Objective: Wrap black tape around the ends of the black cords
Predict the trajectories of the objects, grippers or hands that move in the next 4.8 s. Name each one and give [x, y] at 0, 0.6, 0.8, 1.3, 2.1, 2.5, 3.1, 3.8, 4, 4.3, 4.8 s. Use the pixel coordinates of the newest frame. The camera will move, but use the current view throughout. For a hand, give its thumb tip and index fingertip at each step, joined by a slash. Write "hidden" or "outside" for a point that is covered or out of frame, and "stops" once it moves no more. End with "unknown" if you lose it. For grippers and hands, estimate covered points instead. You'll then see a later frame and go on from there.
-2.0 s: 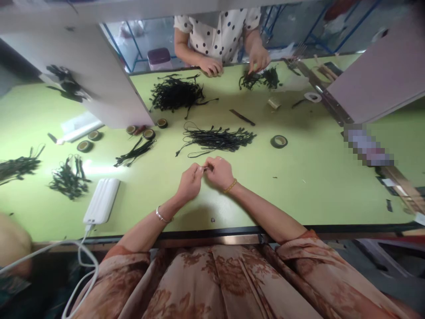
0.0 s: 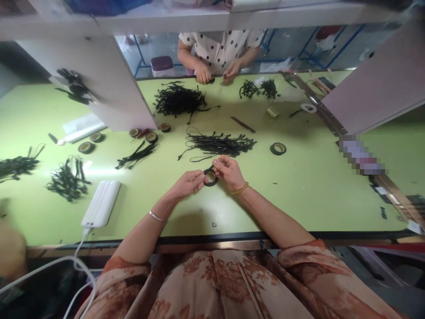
black tape roll: [211, 178] [210, 177] [209, 178] [207, 179] [207, 180] [207, 180] [207, 180] [207, 180] [207, 180] [205, 182] [203, 171]
black cord: [207, 171] [206, 170] [205, 167] [203, 173] [201, 172] [201, 172] [209, 165] [210, 164] [209, 165] [196, 161] [199, 164]
left hand: [208, 176]/[206, 183] [203, 171]/[203, 181] [199, 167]/[199, 169] [203, 177]/[200, 181] [183, 163]/[187, 154] [195, 171]/[197, 172] [200, 170]/[203, 161] [199, 175]/[200, 179] [197, 173]/[198, 177] [194, 169]/[193, 171] [198, 171]/[196, 168]
right hand: [212, 161]/[217, 166] [212, 161]/[215, 166] [214, 159]/[217, 164] [207, 173]/[211, 180] [215, 164]/[211, 166] [210, 167]/[205, 161] [209, 162]/[205, 165] [223, 152]/[226, 151] [225, 151]/[227, 151] [206, 176]/[210, 176] [205, 174]/[208, 178]

